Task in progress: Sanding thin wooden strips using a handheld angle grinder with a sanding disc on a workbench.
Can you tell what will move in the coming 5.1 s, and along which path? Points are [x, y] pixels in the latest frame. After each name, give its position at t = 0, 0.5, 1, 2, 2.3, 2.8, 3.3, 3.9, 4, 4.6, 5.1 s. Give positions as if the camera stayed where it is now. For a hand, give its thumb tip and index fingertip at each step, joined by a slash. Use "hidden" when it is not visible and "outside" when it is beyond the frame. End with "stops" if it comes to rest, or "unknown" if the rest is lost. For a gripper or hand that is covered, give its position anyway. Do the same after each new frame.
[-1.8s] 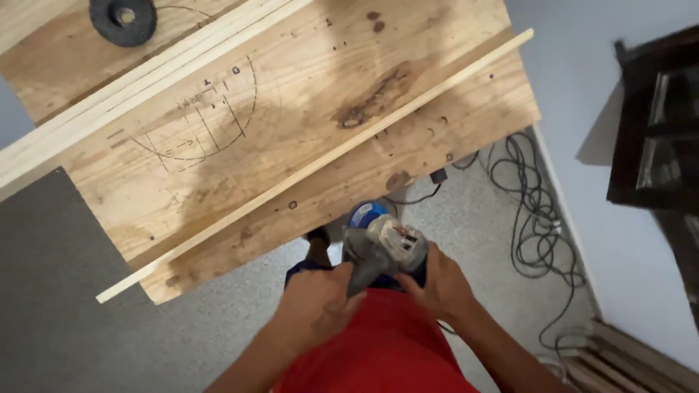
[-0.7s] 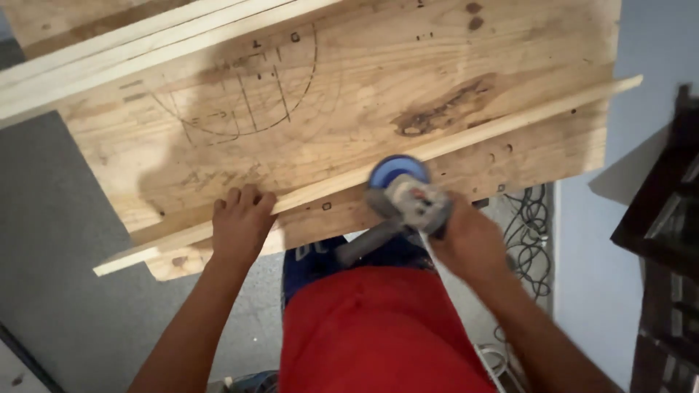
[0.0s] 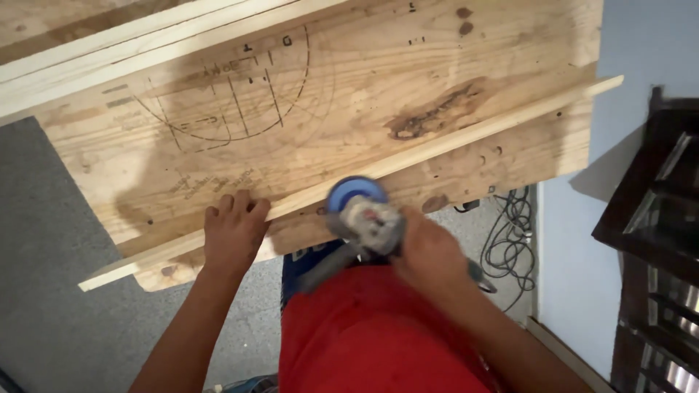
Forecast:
angle grinder with blue sanding disc: [374, 225] [537, 186] [480, 186] [638, 138] [513, 176] [647, 127] [638, 124] [436, 205] [444, 201] [301, 260] [473, 196]
long thin wooden strip: [352, 180] [356, 185] [360, 178] [361, 180] [362, 180] [359, 181] [360, 182] [364, 178] [353, 180] [311, 196] [327, 186]
left hand: [271, 218]/[260, 210] [323, 210]/[302, 195] [354, 186]/[336, 175] [345, 195]/[332, 183] [342, 201]/[334, 185] [337, 200]/[326, 186] [338, 199]/[327, 186] [308, 203]/[287, 177] [231, 232]/[209, 209] [141, 269]/[129, 266] [138, 274]/[133, 271]
right hand: [397, 260]/[406, 212] [526, 216]/[565, 188] [483, 219]/[505, 179] [628, 165]/[663, 133] [528, 186]/[526, 180] [634, 150]/[667, 134] [632, 151]/[667, 125] [451, 228]/[463, 188] [458, 228]/[469, 194] [320, 276]/[322, 253] [471, 227]/[500, 199]

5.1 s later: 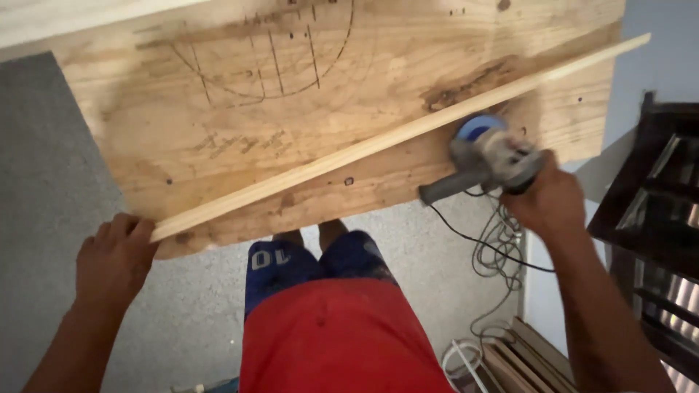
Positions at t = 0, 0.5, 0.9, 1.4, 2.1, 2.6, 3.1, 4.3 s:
angle grinder with blue sanding disc: [509, 163] [428, 176] [339, 211] [431, 169] [315, 214] [216, 252] [185, 271] [187, 261]
long thin wooden strip: [355, 153] [367, 144] [363, 144] [368, 143] [295, 161] [261, 170] [243, 174] [156, 203]
left hand: [148, 239]/[144, 235] [138, 249]/[136, 231] [136, 252]/[140, 232] [142, 249]/[143, 233] [128, 241]/[116, 228] [124, 242]/[118, 226] [124, 242]/[116, 229] [60, 258]/[121, 225]
right hand: [506, 194]/[536, 166] [439, 208]/[455, 175] [355, 231]/[365, 212] [428, 211]/[459, 168] [319, 253]/[333, 212] [233, 277]/[231, 245] [204, 288]/[196, 253] [192, 285]/[200, 244]

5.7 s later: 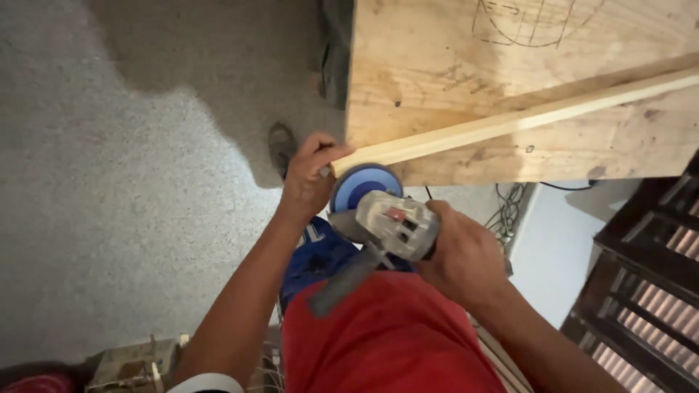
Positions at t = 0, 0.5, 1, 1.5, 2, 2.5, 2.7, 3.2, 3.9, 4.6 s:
angle grinder with blue sanding disc: [400, 225] [395, 216] [528, 184] [402, 209] [536, 178] [495, 179] [561, 166] [536, 180] [632, 147] outside
long thin wooden strip: [546, 114] [549, 115] [554, 114] [560, 110] [556, 113] [572, 115] [589, 116] [600, 119] [607, 116] [668, 107]
left hand: [342, 161]/[350, 146] [351, 169]/[354, 148] [345, 170]/[351, 148] [348, 163]/[353, 149] [356, 165]/[353, 149] [353, 167]/[350, 150] [358, 167]/[355, 151] [352, 172]/[353, 153] [349, 172]/[347, 153] [336, 172]/[336, 155]
right hand: [414, 252]/[426, 213] [411, 252]/[424, 198] [514, 215]/[540, 172] [422, 229]/[431, 191] [524, 214]/[560, 188] [501, 212]/[522, 183] [557, 202]/[586, 172] [548, 201]/[564, 182] [628, 184]/[648, 160] outside

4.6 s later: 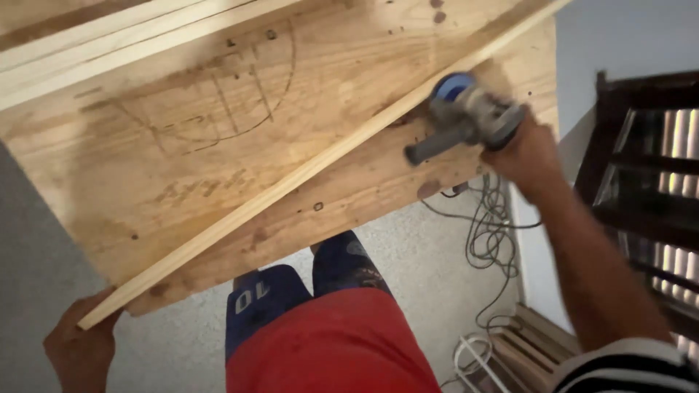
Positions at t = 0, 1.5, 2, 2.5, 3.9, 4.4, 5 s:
angle grinder with blue sanding disc: [486, 118] [495, 103] [586, 205] [603, 237] [599, 202] [571, 254] [491, 163]
long thin wooden strip: [322, 162] [338, 147] [398, 126] [461, 105] [432, 105] [418, 141] [393, 139]
right hand: [485, 156]/[497, 103] [496, 140]/[507, 101] [574, 224]/[558, 184] [592, 262]/[577, 216] [598, 210]/[574, 190] [559, 259]/[544, 248] [501, 191]/[518, 152]

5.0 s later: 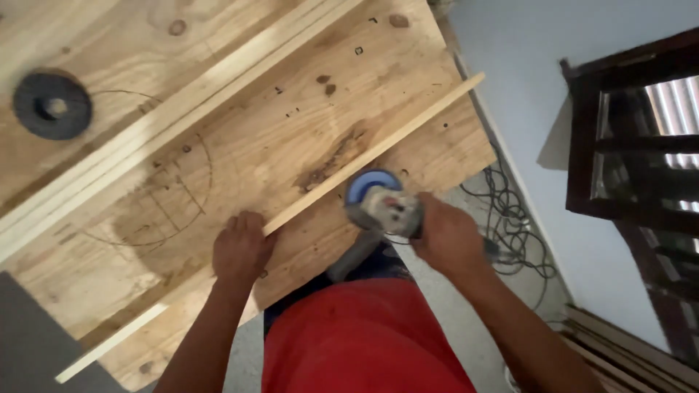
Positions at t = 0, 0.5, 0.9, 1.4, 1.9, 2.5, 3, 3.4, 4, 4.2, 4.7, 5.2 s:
angle grinder with blue sanding disc: [394, 212] [398, 187] [466, 143] [524, 102] [489, 116] [488, 113] [393, 179] [387, 186] [376, 206] [452, 157] [389, 186] [512, 105]
long thin wooden strip: [289, 214] [282, 218] [285, 217] [290, 216] [290, 216] [287, 218] [279, 217] [262, 223] [261, 227] [269, 224] [279, 221] [294, 207]
left hand: [278, 233]/[256, 228] [279, 237]/[263, 228] [274, 246]/[261, 233] [272, 247]/[259, 238] [271, 249]/[257, 240] [270, 249]/[255, 241] [274, 239]/[261, 231] [275, 236]/[252, 232] [274, 236]/[253, 235] [273, 239]/[254, 235] [275, 238]/[258, 240] [277, 235]/[256, 230]
right hand: [411, 236]/[417, 197] [418, 202]/[423, 175] [482, 158]/[490, 139] [531, 128]/[546, 100] [495, 132]/[510, 110] [499, 128]/[513, 109] [421, 191]/[417, 168] [406, 205]/[413, 183] [398, 215]/[394, 190] [455, 182]/[473, 155] [413, 191]/[413, 182] [519, 135]/[535, 96]

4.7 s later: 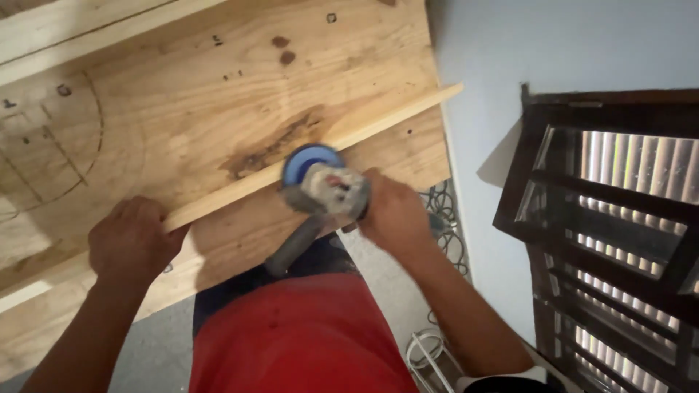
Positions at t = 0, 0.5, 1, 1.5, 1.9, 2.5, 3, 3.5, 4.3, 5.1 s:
angle grinder with blue sanding disc: [336, 192] [478, 125] [276, 226] [174, 279] [327, 208] [301, 208] [142, 293] [300, 221] [284, 222] [196, 268]
long thin wooden strip: [191, 213] [211, 203] [201, 205] [162, 227] [168, 225] [166, 223] [162, 224] [171, 221] [176, 221] [159, 227]
left hand: [186, 224]/[163, 223] [189, 223]/[161, 213] [72, 284]/[39, 252] [18, 303]/outside [17, 304]/outside [13, 306]/outside [5, 308]/outside [12, 306]/outside [13, 307]/outside outside
right hand: [361, 203]/[364, 194] [477, 158]/[502, 122] [293, 243]/[301, 223] [204, 300]/[205, 277] [328, 248]/[350, 213] [309, 248]/[327, 209] [186, 299]/[174, 284] [302, 250]/[324, 224] [297, 250]/[312, 225] [211, 299]/[219, 271]

